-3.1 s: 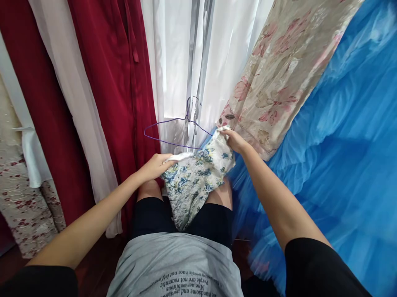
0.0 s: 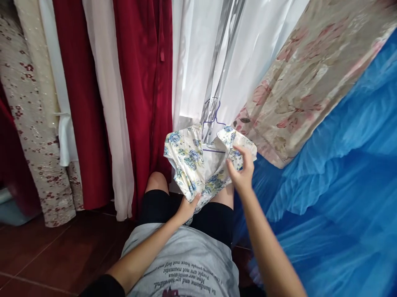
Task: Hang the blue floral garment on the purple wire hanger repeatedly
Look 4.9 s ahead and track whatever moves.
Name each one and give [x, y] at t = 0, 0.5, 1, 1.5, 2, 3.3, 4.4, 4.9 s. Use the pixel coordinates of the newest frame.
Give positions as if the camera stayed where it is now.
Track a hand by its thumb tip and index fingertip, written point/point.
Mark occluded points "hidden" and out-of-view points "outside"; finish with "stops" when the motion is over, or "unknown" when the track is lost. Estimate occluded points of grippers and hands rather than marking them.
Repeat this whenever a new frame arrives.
blue floral garment: [198, 172] [194, 168] [199, 169] [207, 164] [207, 165] [207, 183] [214, 200] [205, 185]
left hand: [200, 195]/[198, 184] [190, 193]/[182, 184] [205, 193]/[210, 193] [217, 126]/[213, 130] [215, 129]/[215, 127] [191, 159]/[190, 155] [204, 197]/[205, 194] [174, 172]/[169, 172]
right hand: [228, 161]/[231, 148] [203, 186]/[205, 197] [204, 197]/[209, 200] [201, 194]/[208, 198] [200, 184]/[202, 192] [242, 167]/[237, 174] [227, 165]/[222, 175] [230, 156]/[231, 161]

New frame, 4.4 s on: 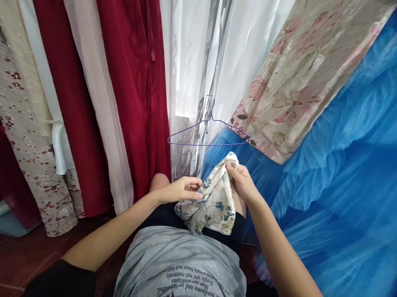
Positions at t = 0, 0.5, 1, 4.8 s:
blue floral garment: [214, 200] [205, 185] [194, 171] [188, 164]
purple wire hanger: [210, 131] [210, 131] [210, 131] [208, 113]
left hand: [204, 198]/[205, 195] [173, 174]/[168, 174] [181, 136]/[179, 137] [165, 171]/[172, 161]
right hand: [226, 164]/[222, 175] [229, 154]/[230, 159] [216, 150]/[218, 156] [213, 207]/[205, 214]

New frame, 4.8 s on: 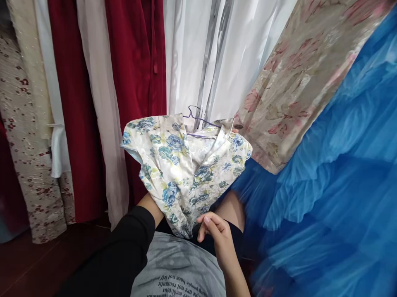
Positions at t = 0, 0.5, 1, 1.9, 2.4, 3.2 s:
blue floral garment: [183, 172] [193, 176] [187, 179] [190, 173] [199, 172] [191, 181]
purple wire hanger: [200, 125] [199, 128] [198, 136] stops
right hand: [205, 216]/[197, 224] [201, 218]/[194, 227] [198, 190]/[200, 197] [204, 197]/[206, 205] [193, 204]/[201, 209] [200, 150]/[198, 158]

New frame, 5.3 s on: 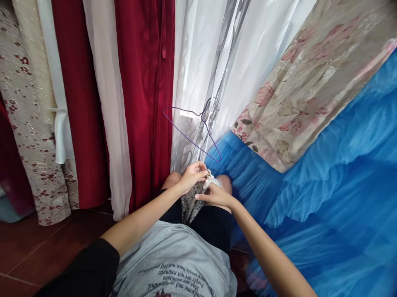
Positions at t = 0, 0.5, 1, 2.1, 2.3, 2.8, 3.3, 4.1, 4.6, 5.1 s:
blue floral garment: [195, 196] [211, 215] [201, 194] [185, 169] [190, 170] [207, 167] [199, 172] [186, 171] [145, 203] [197, 178]
purple wire hanger: [198, 128] [198, 128] [198, 128] [198, 128] [206, 127] [205, 127] [205, 127] [158, 119] [185, 125] [213, 132]
left hand: [209, 171]/[205, 169] [204, 210]/[206, 211] unknown
right hand: [198, 197]/[197, 186] [211, 203]/[211, 198] [225, 173]/[223, 171] [214, 160]/[208, 157] [231, 155]/[234, 137] unknown

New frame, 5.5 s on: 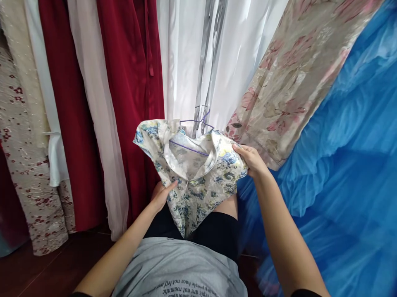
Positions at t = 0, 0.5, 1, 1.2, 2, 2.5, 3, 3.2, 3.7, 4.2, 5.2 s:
blue floral garment: [192, 177] [198, 178] [198, 179] [198, 180] [201, 175] [203, 173] [205, 174] [202, 172] [199, 181] [197, 177] [215, 228]
left hand: [178, 182]/[177, 177] [191, 211]/[192, 206] [190, 213]/[191, 210] [177, 207]/[165, 198] [209, 209]/[211, 209] [211, 199]/[215, 199] [207, 134]/[207, 134] [207, 139]/[208, 140] [201, 139]/[206, 136] [157, 157]/[158, 155] unknown
right hand: [232, 146]/[230, 151] [213, 195]/[210, 203] [199, 201]/[201, 207] [207, 202]/[207, 208] [214, 198]/[214, 208] [207, 203]/[211, 207] [201, 213]/[206, 217] [203, 185]/[204, 190] [201, 150]/[206, 156] [204, 181]/[207, 186] [211, 209]/[215, 210]

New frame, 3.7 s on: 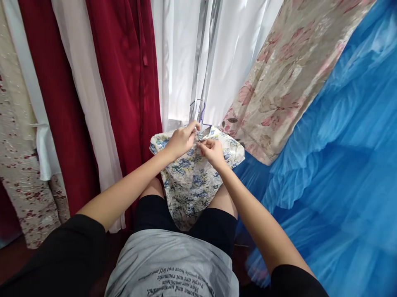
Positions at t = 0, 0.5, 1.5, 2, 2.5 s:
blue floral garment: [194, 175] [192, 171] [207, 218] [190, 189] [189, 178]
left hand: [196, 133]/[201, 129] [152, 151]/[152, 150] unknown
right hand: [196, 144]/[201, 150] [199, 175]/[201, 179] [204, 200]/[208, 202] [214, 163]/[214, 156] [212, 157]/[218, 163]

